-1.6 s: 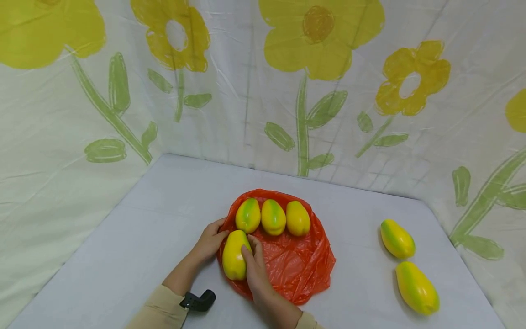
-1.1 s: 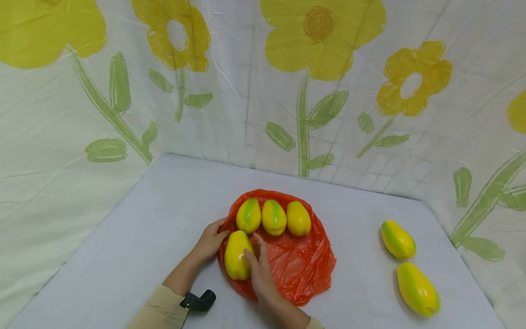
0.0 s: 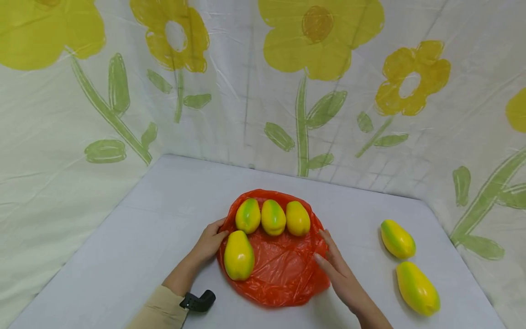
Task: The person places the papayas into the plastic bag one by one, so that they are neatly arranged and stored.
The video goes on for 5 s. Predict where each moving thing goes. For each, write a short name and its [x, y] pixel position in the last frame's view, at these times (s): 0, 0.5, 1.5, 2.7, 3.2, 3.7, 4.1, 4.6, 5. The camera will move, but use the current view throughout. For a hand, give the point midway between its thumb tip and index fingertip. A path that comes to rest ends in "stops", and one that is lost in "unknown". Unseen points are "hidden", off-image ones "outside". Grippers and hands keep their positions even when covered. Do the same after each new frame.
yellow-green papaya: [417, 289] [417, 289] [417, 289] [414, 287] [413, 287] [417, 279] [421, 272] [411, 251] [391, 234]
right hand: [313, 240] [369, 239] [437, 259] [411, 261] [409, 259] unknown

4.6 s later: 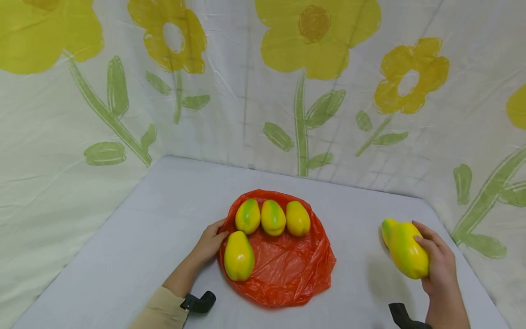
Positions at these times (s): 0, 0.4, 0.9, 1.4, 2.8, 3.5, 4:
yellow-green papaya: [408, 250] [389, 234] [344, 227] [303, 234] [265, 256] stops
right hand: [410, 226] [388, 211] [344, 206] [304, 213] [264, 236] [264, 239] [270, 236]

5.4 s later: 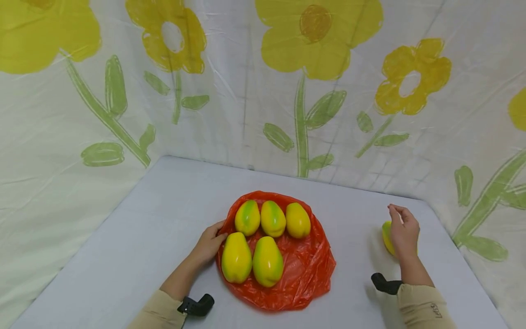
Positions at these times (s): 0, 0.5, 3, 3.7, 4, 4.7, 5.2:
yellow-green papaya: [388, 238] [388, 238] [397, 237] [382, 238] [368, 244] [327, 253] [309, 261]
right hand: [389, 206] [408, 217] [404, 221] [388, 220] [374, 226] [335, 233] [314, 239]

